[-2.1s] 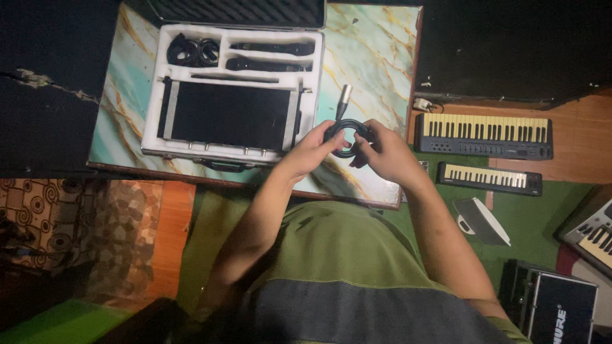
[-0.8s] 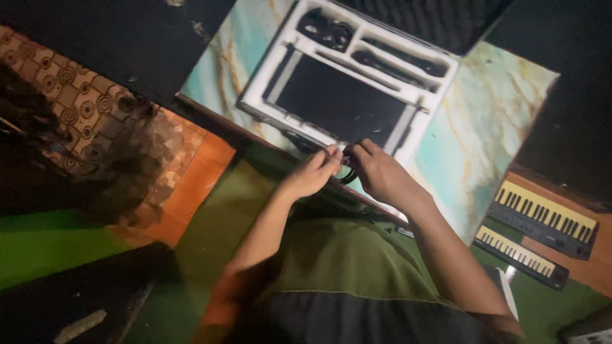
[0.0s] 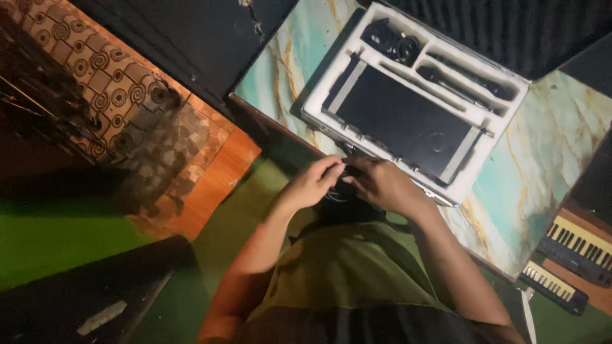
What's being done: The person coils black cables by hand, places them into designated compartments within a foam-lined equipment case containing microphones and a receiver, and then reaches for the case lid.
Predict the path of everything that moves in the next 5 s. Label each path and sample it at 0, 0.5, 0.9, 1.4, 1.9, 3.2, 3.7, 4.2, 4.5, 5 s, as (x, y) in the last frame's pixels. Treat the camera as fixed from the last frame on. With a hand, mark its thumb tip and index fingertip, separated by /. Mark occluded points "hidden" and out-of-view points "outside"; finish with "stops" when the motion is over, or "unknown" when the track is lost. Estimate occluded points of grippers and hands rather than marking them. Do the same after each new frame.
coiled black cable with silver connectors: (342, 183) (349, 116) (360, 53) (379, 16) outside (387, 8) (384, 0) outside (383, 0) outside
left hand: (341, 169)/(341, 170) (351, 111)/(349, 104) (370, 45)/(363, 40) (374, 13)/(382, 13) outside (382, 2)/outside (371, 9)/outside (371, 9)/outside (372, 9)/outside outside
right hand: (348, 181)/(343, 160) (356, 118)/(358, 111) (372, 56)/(375, 47) (386, 9)/(393, 15) (390, 3)/(403, 8) (383, 10)/(384, 22) (397, 0)/(401, 8) (398, 2)/outside (392, 9)/outside (386, 7)/outside

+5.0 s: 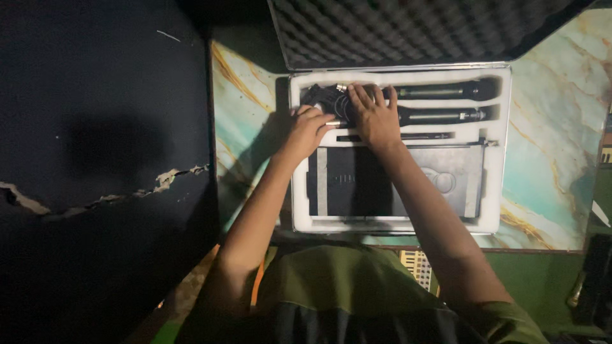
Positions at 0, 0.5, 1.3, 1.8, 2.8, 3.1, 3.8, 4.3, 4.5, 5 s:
left hand: (334, 127)/(334, 117) (328, 125)/(322, 123) (323, 125)/(328, 114) (323, 120)/(323, 117) (317, 126)/(320, 116) (319, 129)/(320, 117) (323, 124)/(323, 117) (329, 126)/(328, 114) (330, 131)/(326, 117) (327, 123)/(324, 100)
right hand: (356, 111)/(350, 83) (347, 119)/(353, 88) (344, 128)/(343, 117) (342, 131)/(344, 118) (343, 130)/(341, 119) (342, 132)/(341, 120) (340, 132)/(341, 119) (344, 130)/(342, 119) (343, 135)/(353, 101) (346, 118)/(345, 93)

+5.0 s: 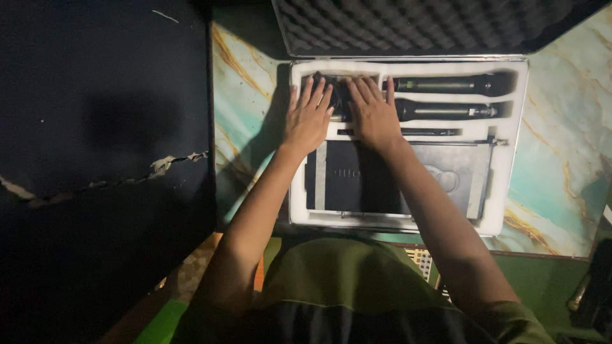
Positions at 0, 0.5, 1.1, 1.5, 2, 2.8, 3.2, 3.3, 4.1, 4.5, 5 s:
coiled black cable with silver connectors: (341, 98) (341, 99) (342, 97) (374, 102) stops
left hand: (331, 111)/(329, 86) (328, 113)/(331, 86) (328, 115)/(328, 84) (327, 161)/(310, 121) outside outside outside outside outside outside outside
right hand: (351, 106)/(351, 80) (346, 112)/(352, 80) (343, 119)/(359, 83) (388, 173)/(411, 135) outside outside outside outside outside outside outside

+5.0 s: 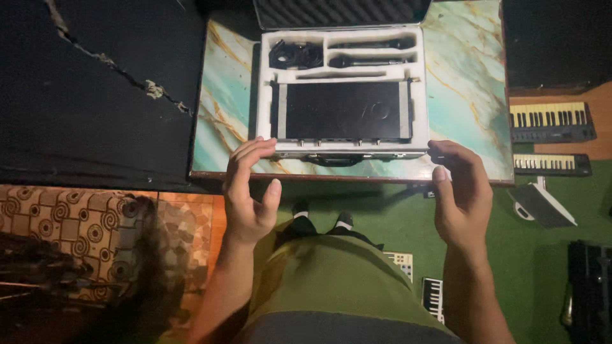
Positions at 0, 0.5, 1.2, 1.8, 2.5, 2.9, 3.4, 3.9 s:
foam-lined equipment case lid: (341, 11) (341, 11) (341, 11) (341, 11) (341, 11) (341, 11) (341, 11) outside
left hand: (276, 177)/(269, 149) (255, 121)/(248, 89) (242, 3)/outside outside outside outside outside outside
right hand: (438, 170)/(444, 149) (407, 120)/(411, 98) (370, 32)/outside outside outside outside outside outside

